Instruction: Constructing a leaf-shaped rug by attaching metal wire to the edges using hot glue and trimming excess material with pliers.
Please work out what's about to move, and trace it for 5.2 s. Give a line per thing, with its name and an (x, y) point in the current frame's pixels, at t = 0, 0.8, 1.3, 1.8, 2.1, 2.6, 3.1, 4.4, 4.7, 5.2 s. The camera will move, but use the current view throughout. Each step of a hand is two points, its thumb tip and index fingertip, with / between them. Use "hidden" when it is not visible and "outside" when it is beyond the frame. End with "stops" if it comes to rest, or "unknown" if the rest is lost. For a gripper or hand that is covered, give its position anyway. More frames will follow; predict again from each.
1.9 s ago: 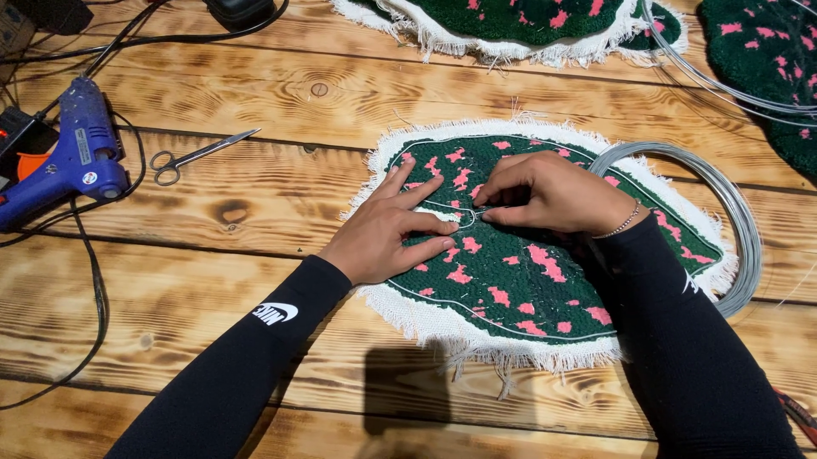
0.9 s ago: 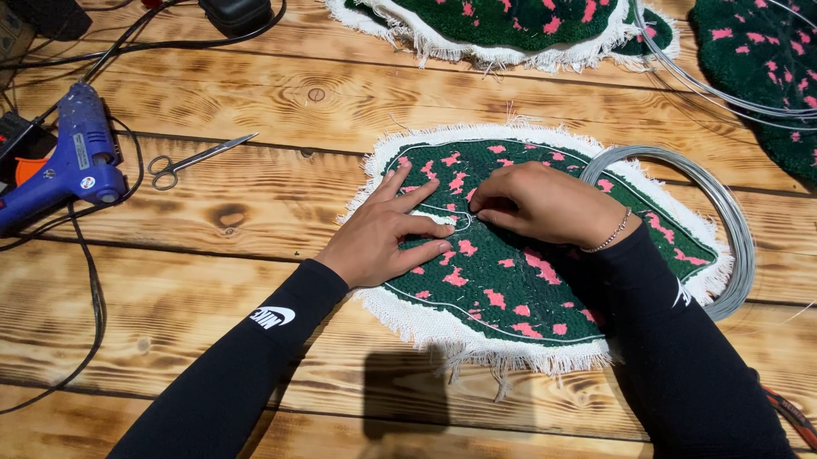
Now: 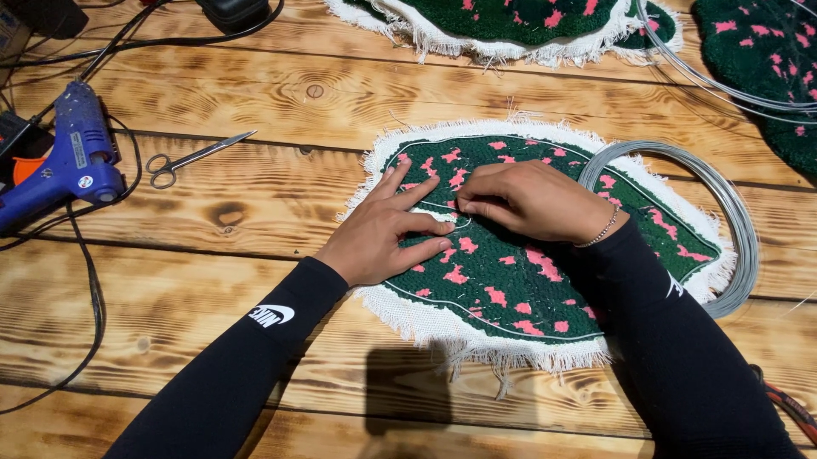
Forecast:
left hand: (444, 250)/(446, 235) (445, 250)/(445, 236) (444, 249)/(444, 235) (445, 250)/(446, 238) (447, 252)/(445, 240) (449, 254)/(445, 240) (449, 254)/(441, 239) (452, 215)/(447, 206) (457, 232)/(445, 205) (443, 239)/(442, 224)
right hand: (469, 212)/(464, 204) (482, 209)/(478, 200) (498, 217)/(487, 200) (499, 216)/(493, 202) (490, 206)/(489, 197) (475, 209)/(481, 199) (468, 212)/(464, 202) (472, 212)/(459, 200) (474, 206)/(469, 197) (476, 206)/(474, 199)

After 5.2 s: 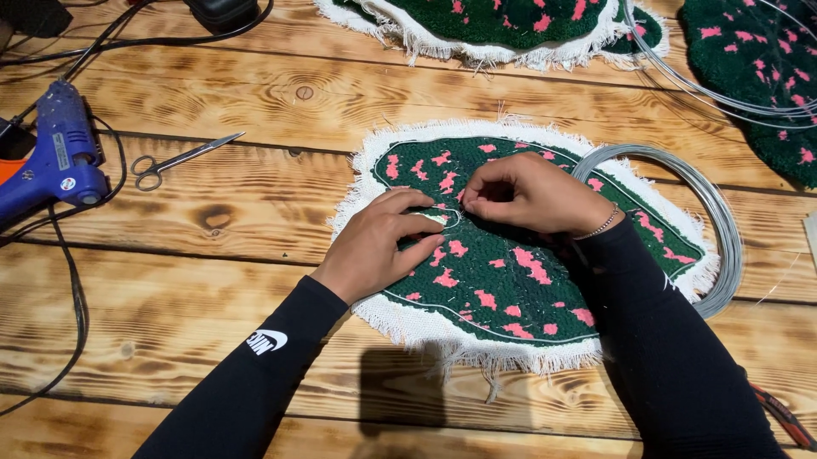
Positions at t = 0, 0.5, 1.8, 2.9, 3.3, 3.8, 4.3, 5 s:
left hand: (437, 244)/(437, 229) (442, 249)/(438, 230) (435, 241)/(441, 224) (459, 204)/(458, 194) (447, 188)/(438, 180) (479, 177)/(473, 178) (460, 188)/(452, 186) (461, 191)/(454, 190)
right hand: (470, 211)/(468, 204) (470, 211)/(471, 210) (470, 202)/(468, 193) (473, 206)/(463, 193) (472, 203)/(462, 193) (473, 205)/(458, 195) (471, 198)/(460, 196) (474, 185)/(463, 195)

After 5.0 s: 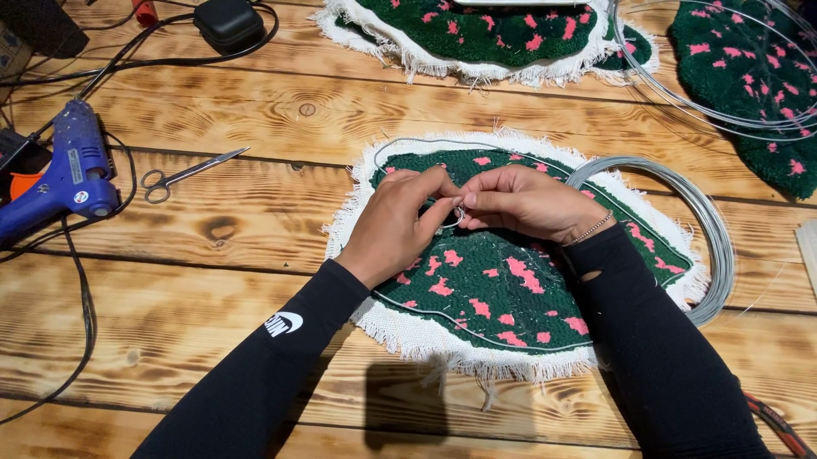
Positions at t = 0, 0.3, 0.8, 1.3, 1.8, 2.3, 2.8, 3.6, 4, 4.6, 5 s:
left hand: (456, 201)/(450, 201) (455, 205)/(454, 200) (434, 230)/(436, 221) (434, 205)/(424, 205) (434, 205)/(416, 217) (440, 213)/(434, 224) (444, 197)/(444, 208) (448, 208)/(444, 214) (448, 208)/(442, 214) (449, 209)/(442, 215) (444, 212)/(434, 215)
right hand: (470, 195)/(460, 205) (471, 193)/(462, 205) (468, 191)/(459, 202) (472, 179)/(461, 189) (469, 182)/(462, 191) (467, 185)/(459, 195) (465, 186)/(456, 194) (461, 189)/(451, 193) (459, 194)/(457, 203) (461, 210)/(453, 215) (459, 208)/(456, 218)

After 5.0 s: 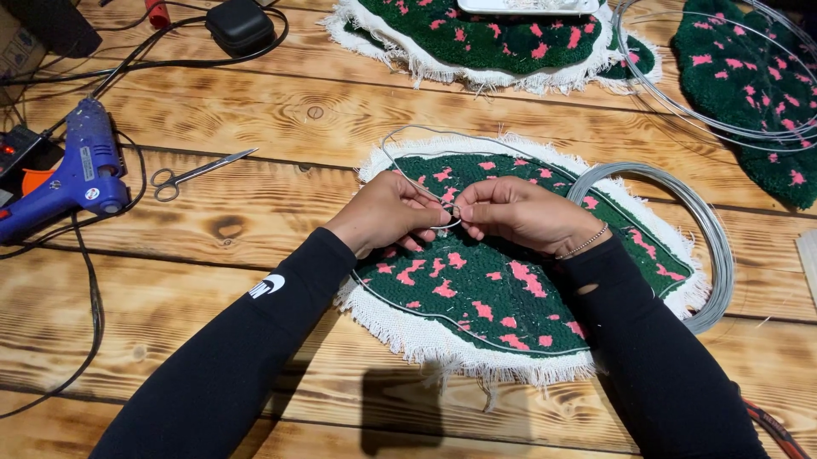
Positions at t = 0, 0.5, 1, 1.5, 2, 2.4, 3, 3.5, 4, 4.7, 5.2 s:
left hand: (448, 217)/(438, 220) (444, 217)/(439, 220) (445, 219)/(439, 221) (445, 217)/(439, 218) (448, 214)/(444, 213) (448, 213)/(444, 214) (447, 215)/(445, 220) (450, 201)/(448, 208) (449, 204)/(451, 214) (444, 206)/(451, 224) (440, 189)/(432, 221)
right hand: (463, 213)/(460, 222) (450, 212)/(463, 227) (463, 207)/(461, 224) (467, 206)/(464, 219) (472, 202)/(465, 212) (472, 202)/(464, 210) (470, 209)/(456, 210) (461, 221)/(448, 219) (477, 216)/(467, 218) (469, 212)/(468, 209) (442, 221)/(448, 207)

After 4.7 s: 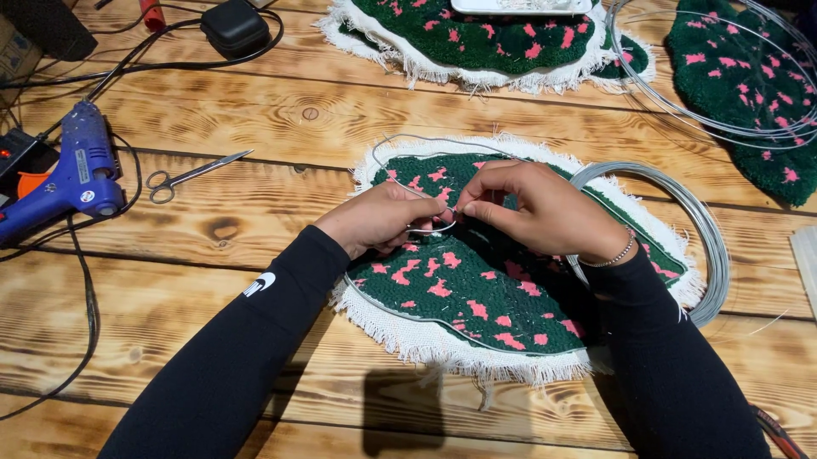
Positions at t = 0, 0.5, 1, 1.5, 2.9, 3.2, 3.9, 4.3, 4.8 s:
leaf-shaped metal wire frame: (452, 223) (440, 228) (448, 224) (455, 220) (447, 220) (450, 220) (435, 228) (453, 223) (448, 215)
left hand: (441, 206)/(448, 224) (437, 189)/(429, 222) (438, 205)/(445, 202) (440, 191)/(443, 201) (432, 202)/(437, 211) (438, 200)/(438, 212) (431, 194)/(432, 220) (436, 191)/(436, 212) (445, 196)/(446, 210)
right hand: (465, 212)/(464, 209) (439, 221)/(444, 207) (445, 215)/(438, 194) (463, 215)/(443, 211) (472, 221)/(466, 223) (466, 209)/(469, 206) (438, 230)/(445, 223) (456, 207)/(445, 202) (450, 222)/(442, 218)

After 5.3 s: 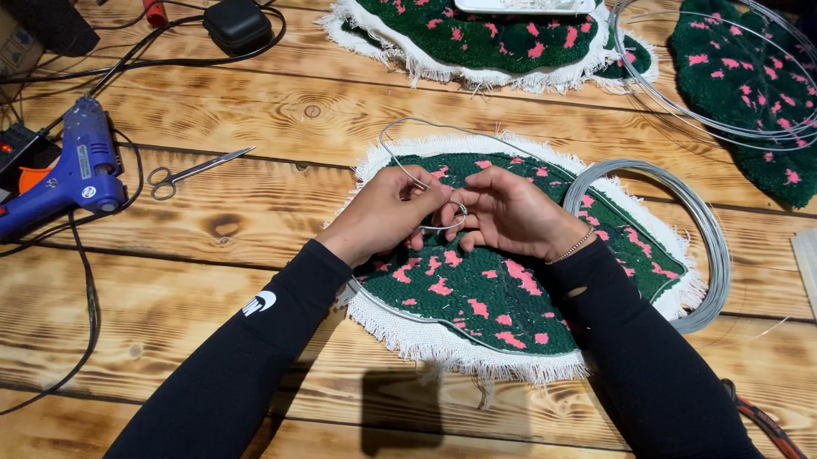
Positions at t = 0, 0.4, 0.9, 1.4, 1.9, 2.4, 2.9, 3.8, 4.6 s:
leaf-shaped metal wire frame: (461, 217) (461, 220) (459, 219) (455, 220) (446, 226) (455, 225) (454, 226) (454, 230) (451, 232)
left hand: (445, 190)/(445, 201) (446, 199)/(443, 209) (445, 199)/(439, 211) (441, 202)/(436, 212) (436, 206)/(434, 215) (437, 209)/(430, 218) (436, 212)/(440, 219) (434, 214)/(441, 219) (446, 212)/(447, 220)
right hand: (474, 174)/(447, 205) (478, 214)/(468, 232) (469, 215)/(478, 220) (469, 219)/(467, 218) (449, 221)/(454, 210) (469, 229)/(459, 224) (470, 229)/(455, 222) (468, 227)/(455, 229) (454, 221)/(470, 231)

